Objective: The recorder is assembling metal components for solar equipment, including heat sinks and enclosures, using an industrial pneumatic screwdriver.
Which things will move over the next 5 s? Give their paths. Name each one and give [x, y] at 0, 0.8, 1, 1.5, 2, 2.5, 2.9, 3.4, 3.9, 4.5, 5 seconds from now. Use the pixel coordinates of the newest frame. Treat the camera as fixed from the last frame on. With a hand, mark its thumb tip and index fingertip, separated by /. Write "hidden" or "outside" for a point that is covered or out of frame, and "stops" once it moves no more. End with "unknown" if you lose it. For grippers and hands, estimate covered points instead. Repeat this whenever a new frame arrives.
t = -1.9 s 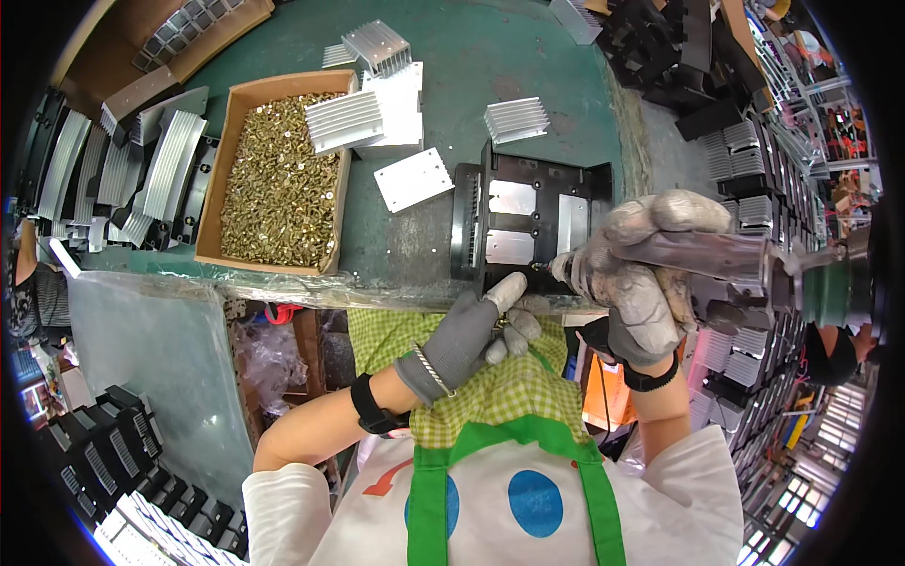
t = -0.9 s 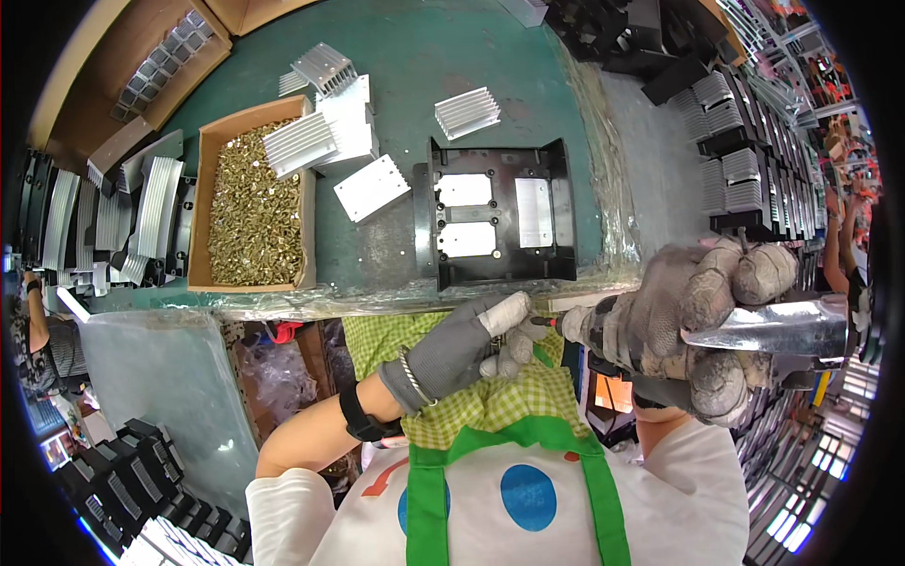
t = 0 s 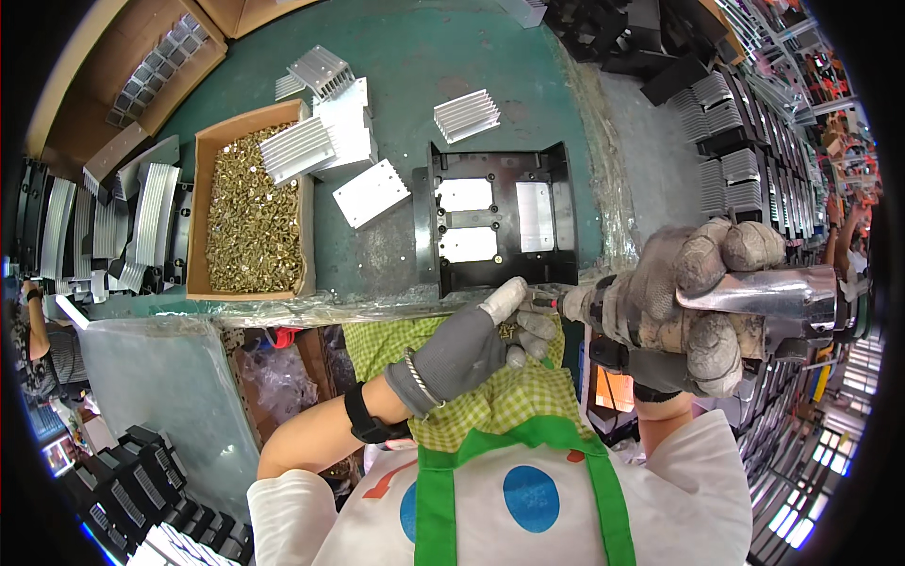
pneumatic screwdriver: [707, 307] [704, 339] [707, 336] [703, 327] [699, 316] [686, 261] [728, 320] [726, 323] [695, 287] [695, 268] [684, 116]
left hand: [517, 276]/[548, 303] [517, 286]/[541, 315] [510, 292]/[533, 323] [513, 290]/[532, 326] [516, 293]/[543, 313] [508, 319]/[531, 321] [514, 288]/[536, 306] [497, 291]/[521, 306] [473, 268]/[470, 317] [470, 261]/[498, 281] [507, 282]/[532, 289]
right hand: [720, 376]/[743, 222] [705, 404]/[756, 261] [700, 402]/[756, 253] [693, 413]/[741, 282] [687, 359]/[724, 226] [599, 278]/[631, 192] [713, 347]/[707, 226] [652, 392]/[676, 272] [617, 335]/[654, 220] [608, 306]/[633, 194] [601, 107]/[634, 64]

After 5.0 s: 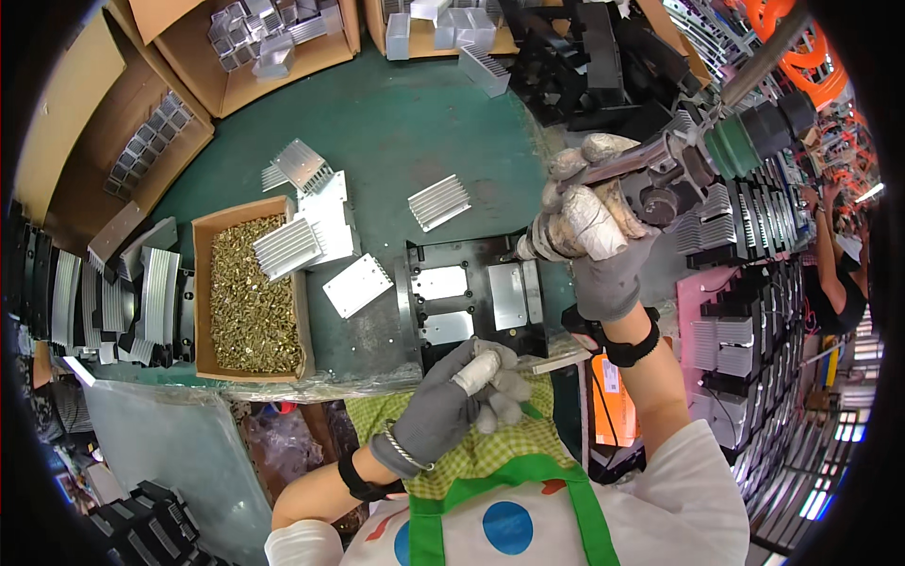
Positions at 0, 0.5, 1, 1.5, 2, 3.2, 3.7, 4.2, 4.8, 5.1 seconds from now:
pneumatic screwdriver: [636, 191] [662, 189] [675, 311] [659, 371] [649, 330] [626, 398] [585, 439] [558, 373] [483, 347] [534, 478]
left hand: [484, 358]/[509, 360] [494, 339]/[517, 341] [480, 366]/[488, 369] [486, 347]/[520, 368] [486, 336]/[525, 358] [455, 373]/[488, 382] [434, 377]/[470, 412] [432, 387]/[469, 384] [409, 387]/[438, 391] [411, 385]/[452, 402]
right hand: [556, 196]/[586, 146] [550, 210]/[579, 124] [581, 368]/[600, 252] [695, 452]/[734, 395] [652, 371]/[649, 239] [682, 420]/[663, 279] [632, 484]/[606, 375] [547, 408]/[485, 285] [449, 387]/[419, 298] [556, 516]/[540, 452]

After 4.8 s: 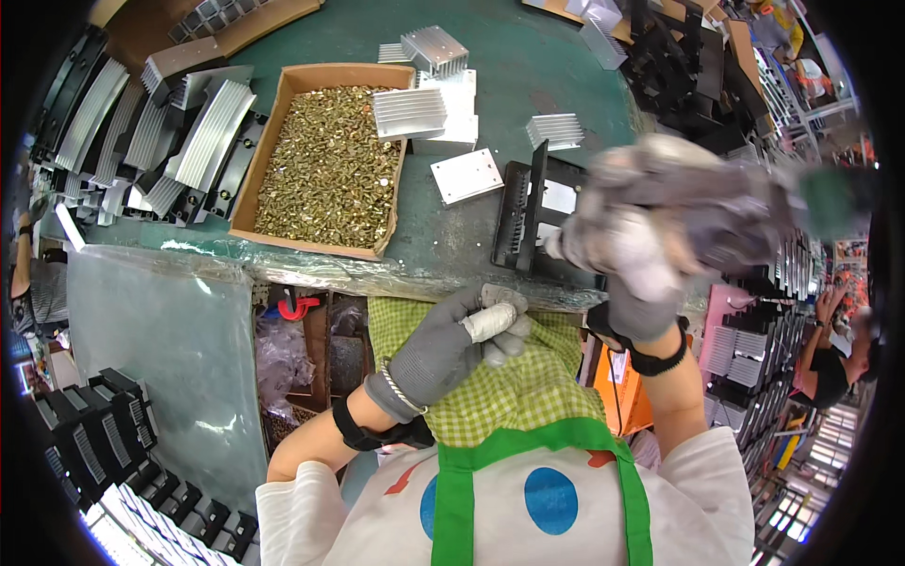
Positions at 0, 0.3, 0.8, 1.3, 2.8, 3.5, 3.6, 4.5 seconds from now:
pneumatic screwdriver: [686, 215] [730, 329] [739, 235] [656, 168] [745, 276] [740, 272] [734, 262] [640, 146]
left hand: [501, 292]/[519, 308] [511, 287]/[537, 320] [515, 300]/[542, 308] [491, 302]/[514, 318] [499, 257]/[532, 305] [507, 260]/[542, 298] [490, 254]/[526, 277] [449, 243]/[482, 246]
right hand: [633, 256]/[633, 163] [730, 383]/[751, 289] [681, 304]/[709, 193] [612, 170]/[586, 119] [741, 295]/[704, 182] [763, 290]/[720, 185] [763, 273]/[719, 173] [541, 165]/[609, 93]

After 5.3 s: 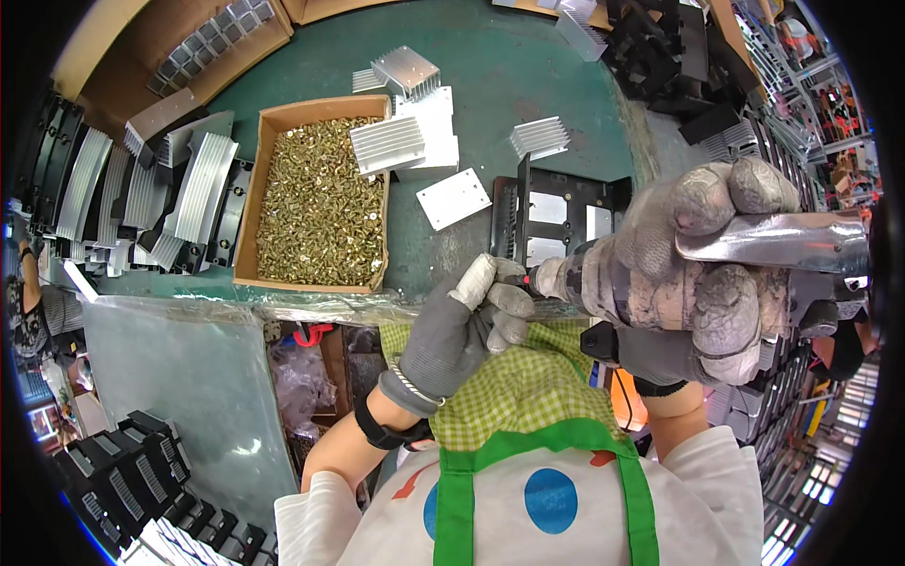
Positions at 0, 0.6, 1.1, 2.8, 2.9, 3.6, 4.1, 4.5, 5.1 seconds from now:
pneumatic screwdriver: [707, 269] [672, 251] [638, 96] [616, 41] stops
black enclosure with heat sinks: [571, 226] [571, 226] [571, 226] [610, 214] [602, 223] [222, 440] [208, 463] stops
small aluminum heat sink: [452, 200] [452, 200] [452, 200] [452, 200] [452, 200] [452, 200] [452, 200] [447, 195] [555, 250]
left hand: [478, 255]/[516, 273] [482, 252]/[525, 270] [439, 247]/[478, 247] [582, 211]/[544, 139] [599, 236]/[549, 136] [220, 465]/[218, 469] [449, 242]/[442, 194] [449, 236]/[417, 185] [499, 290]/[486, 236]
right hand: [754, 364]/[713, 200] [780, 339]/[718, 169] [548, 97]/[583, 64] [718, 135]/[686, 116] [713, 131]/[681, 112] [674, 160]/[650, 110] [649, 239]/[675, 166] [588, 239]/[598, 186] [535, 286]/[543, 209]

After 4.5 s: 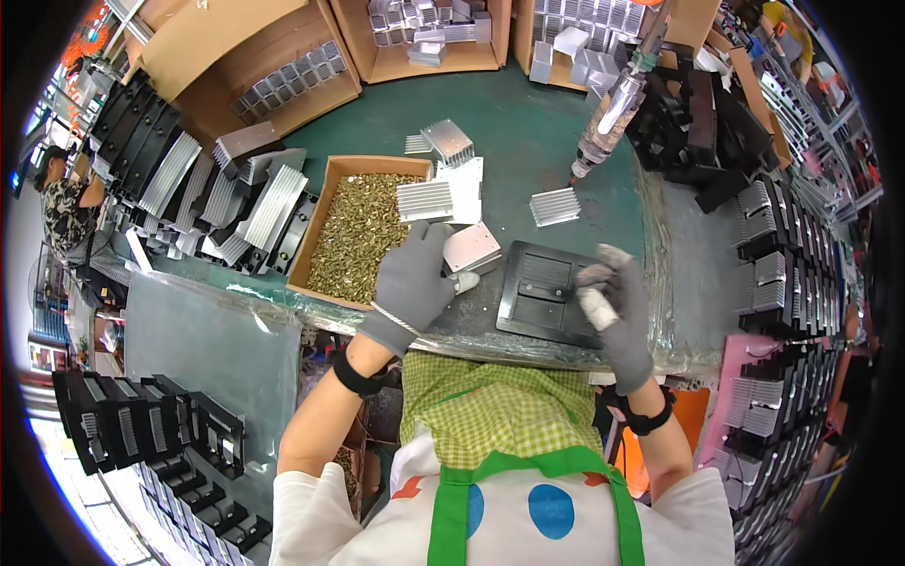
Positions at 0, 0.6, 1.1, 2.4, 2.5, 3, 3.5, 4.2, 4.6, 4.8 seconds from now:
small aluminum heat sink: [470, 248] [549, 300] [541, 301] [549, 316] [537, 319] stops
small aluminum heat sink: [482, 265] [482, 265] [472, 263] [452, 261] stops
small aluminum heat sink: [554, 207] [554, 207] [554, 207] [554, 207] [554, 207] [544, 248] [572, 278] [537, 281] stops
long aluminum heat sink: hidden hidden hidden hidden hidden hidden hidden [622, 148] [625, 184] [606, 258]
left hand: [469, 282]/[448, 237] [499, 330]/[495, 284] [524, 308]/[521, 255] [536, 302]/[538, 261] [532, 307]/[538, 267] [528, 264]/[512, 231] [561, 284]/[547, 242] [524, 293]/[524, 258] stops
right hand: [583, 295]/[597, 249] [534, 332]/[548, 267] [541, 335]/[533, 290] [556, 332]/[559, 302] [578, 287]/[576, 250] [582, 266]/[563, 228] [588, 273]/[583, 250] [623, 140]/[636, 127] [634, 197]/[633, 187] [629, 284]/[621, 264]

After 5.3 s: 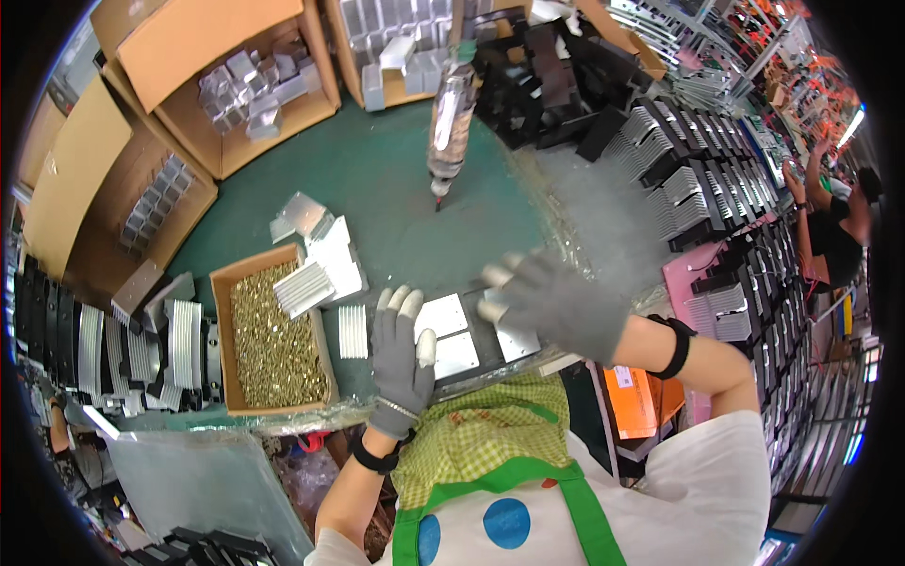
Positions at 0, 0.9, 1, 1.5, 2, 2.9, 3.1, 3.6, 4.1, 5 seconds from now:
small aluminum heat sink: [441, 317] [441, 317] [441, 317] [441, 317] [441, 317] [441, 317] [441, 317] [437, 318] [382, 271] [382, 271]
long aluminum heat sink: [515, 333] [493, 320] stops
black metal enclosure with cutouts: hidden [552, 69] [552, 69] [543, 47] [469, 316] [556, 238] [548, 243] [526, 259] stops
small aluminum heat sink: [263, 125] [263, 125] [263, 125] [263, 125] [263, 125] [263, 125] [263, 125] [263, 125] [263, 125] [362, 188]
left hand: [428, 331]/[417, 294] [430, 335]/[413, 298] [431, 334]/[411, 297] [398, 346]/[382, 303] [438, 340]/[394, 288] [414, 332]/[402, 297] [418, 329]/[399, 295] [417, 344]/[399, 291] [296, 349]/[251, 328] [304, 347]/[269, 320]
right hand: [521, 315]/[500, 300] [476, 309]/[488, 279] [496, 255]/[508, 220] [543, 121]/[545, 104] [458, 378]/[460, 359] [595, 221]/[592, 193] [582, 221]/[579, 186] [457, 331]/[429, 293] [324, 189]/[328, 158] [389, 202]/[382, 175]

